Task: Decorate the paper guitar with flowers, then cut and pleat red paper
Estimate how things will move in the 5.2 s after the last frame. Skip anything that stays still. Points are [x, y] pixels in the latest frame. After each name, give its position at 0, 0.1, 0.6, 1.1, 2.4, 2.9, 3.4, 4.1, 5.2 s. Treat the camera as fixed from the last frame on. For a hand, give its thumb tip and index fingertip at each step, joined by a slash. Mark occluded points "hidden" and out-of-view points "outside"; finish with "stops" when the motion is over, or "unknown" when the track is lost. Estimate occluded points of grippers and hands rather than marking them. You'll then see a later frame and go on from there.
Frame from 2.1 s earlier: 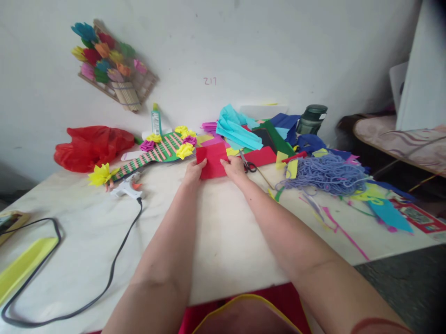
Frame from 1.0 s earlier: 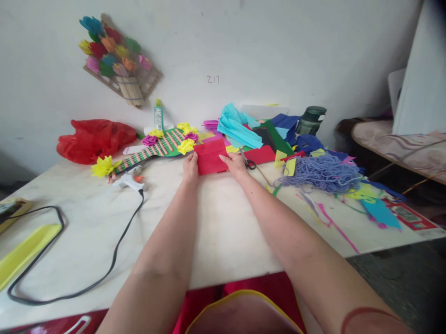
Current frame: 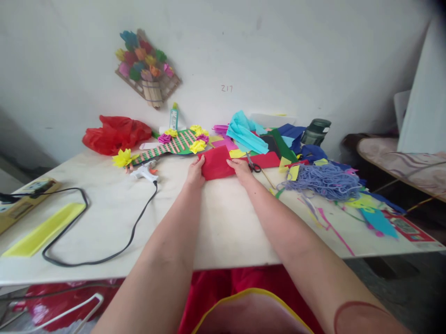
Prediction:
folded red crepe paper: [217, 163] [216, 164] [215, 164] [217, 163] [205, 161] [206, 169] [194, 168] stops
long red paper strip: [264, 161] [264, 161] [264, 161] [264, 161] [264, 161] [264, 161] [264, 161] [264, 161] [254, 152]
black-handled scissors: [251, 164] [251, 164] [251, 164] [251, 164] [249, 154] [248, 158] [237, 159] [215, 168] [213, 167]
left hand: [206, 155]/[207, 156] [205, 156]/[205, 157] [197, 154]/[203, 155] [211, 159]/[210, 159] [196, 161]/[196, 163] [196, 164]/[187, 159] [219, 164]/[218, 165] [216, 166]/[214, 161] [210, 165]/[205, 159]
right hand: [227, 160]/[230, 165] [226, 160]/[229, 165] [226, 161]/[228, 162] [226, 160]/[227, 161] [247, 159]/[246, 157] [244, 166]/[248, 162] [234, 163]/[238, 157] [214, 173]/[214, 168] [253, 155]/[251, 153]

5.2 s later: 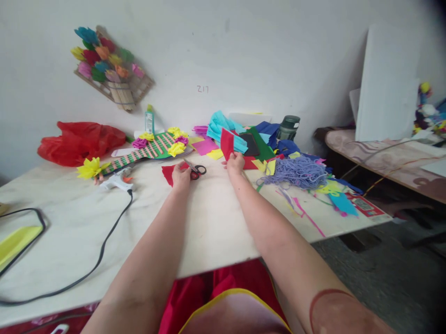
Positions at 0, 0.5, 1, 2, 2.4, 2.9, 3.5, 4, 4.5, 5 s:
folded red crepe paper: [169, 173] [169, 173] [169, 173] [169, 173] [169, 173] [169, 173] [169, 173] [186, 171] [195, 172] [196, 174]
long red paper strip: [233, 151] [242, 149] [234, 141] [267, 148] [268, 156] stops
black-handled scissors: [194, 170] [194, 171] [195, 171] [197, 170] [196, 170] [201, 171] [219, 168] [214, 166] [221, 169] [228, 173]
left hand: [190, 168]/[185, 162] [191, 168]/[185, 161] [192, 168]/[189, 161] [193, 168]/[190, 161] [192, 168]/[190, 162] [199, 167]/[192, 158] [175, 173]/[164, 170] [177, 172]/[171, 173] [185, 166]/[177, 167] [185, 166]/[182, 169]
right hand: [232, 154]/[231, 152] [235, 155]/[234, 158] [228, 151]/[226, 148] [254, 154]/[257, 145] [253, 155]/[251, 154] [203, 163]/[203, 168] [221, 166]/[219, 168] [212, 167]/[211, 166] unknown

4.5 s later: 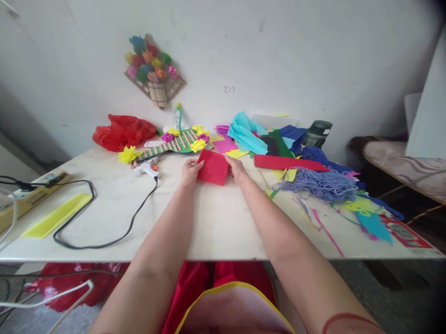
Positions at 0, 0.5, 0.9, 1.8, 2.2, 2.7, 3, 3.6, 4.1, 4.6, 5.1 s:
folded red crepe paper: [213, 168] [214, 170] [216, 172] [223, 165] [222, 164] [223, 163] [222, 163] [216, 160] [214, 162] [211, 163] [221, 157]
small red paper piece: hidden hidden hidden [198, 162] [196, 165] [190, 166] [184, 167] stops
left hand: [205, 161]/[197, 162] [204, 161]/[201, 164] [209, 163]/[204, 164] [188, 162]/[188, 166] [186, 162]/[180, 157] [214, 172]/[209, 166] [208, 164]/[208, 166] [208, 163]/[202, 157] [208, 161]/[202, 154] [208, 163]/[203, 154] [205, 159]/[203, 155]

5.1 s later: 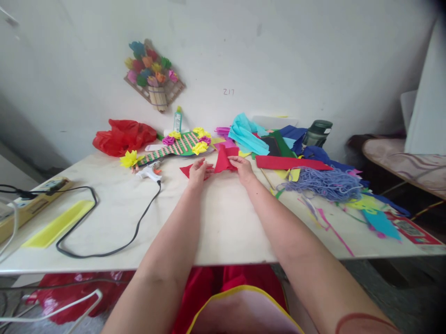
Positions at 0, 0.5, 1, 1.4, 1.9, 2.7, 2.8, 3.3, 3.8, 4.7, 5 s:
folded red crepe paper: [224, 159] [211, 158] [212, 160] [215, 161] [217, 165] [213, 164] [214, 164] [217, 163] [220, 163] [217, 164] [214, 164]
left hand: [208, 161]/[206, 158] [215, 162]/[217, 164] unknown
right hand: [229, 160]/[228, 158] [220, 173]/[211, 169] [226, 168]/[218, 167] [231, 169]/[225, 165] [229, 171]/[223, 166] [213, 171]/[218, 161] [215, 171]/[219, 160] [227, 167]/[224, 162] [235, 164]/[231, 157] [231, 166]/[231, 154] [231, 168]/[224, 163]

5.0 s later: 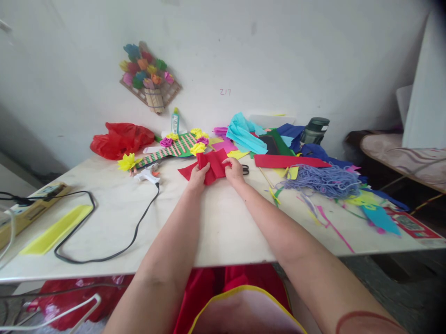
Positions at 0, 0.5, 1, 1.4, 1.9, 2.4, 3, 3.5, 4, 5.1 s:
black-handled scissors: [245, 170] [245, 170] [245, 170] [245, 170] [245, 170] [245, 170] [245, 170] [245, 170] [230, 170] [233, 180]
left hand: [212, 163]/[211, 162] [212, 163]/[210, 162] [211, 163]/[208, 161] [212, 162]/[212, 161] [210, 162]/[210, 161] [211, 161]/[211, 158] [210, 164]/[207, 162] [215, 164]/[212, 162] [208, 162]/[204, 161] [205, 162]/[202, 158]
right hand: [229, 168]/[222, 164] [227, 167]/[221, 159] [221, 166]/[219, 158] [214, 172]/[215, 162] [229, 163]/[226, 157] [241, 161]/[242, 153] [236, 163]/[229, 159] [232, 162]/[226, 159] [233, 169]/[231, 163] [225, 179]/[227, 178]

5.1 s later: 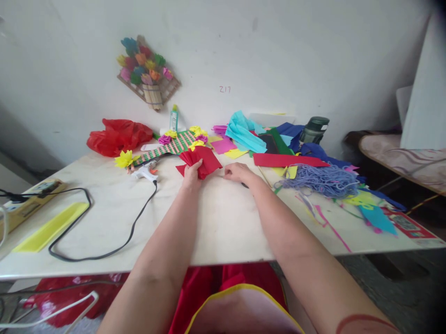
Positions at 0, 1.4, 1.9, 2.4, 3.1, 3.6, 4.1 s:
folded red crepe paper: [203, 161] [212, 159] [217, 162] [219, 168] [223, 163] [229, 165] [221, 167]
black-handled scissors: [231, 179] [234, 193] stops
left hand: [203, 160]/[200, 157] [209, 161]/[206, 159] [208, 163]/[204, 162] [212, 168]/[208, 165] [210, 168]/[207, 166] unknown
right hand: [224, 177]/[225, 176] [237, 162]/[235, 149] [245, 165]/[241, 159] [233, 170]/[235, 167] [249, 157]/[247, 159] [264, 157]/[269, 152] [222, 169]/[225, 162]

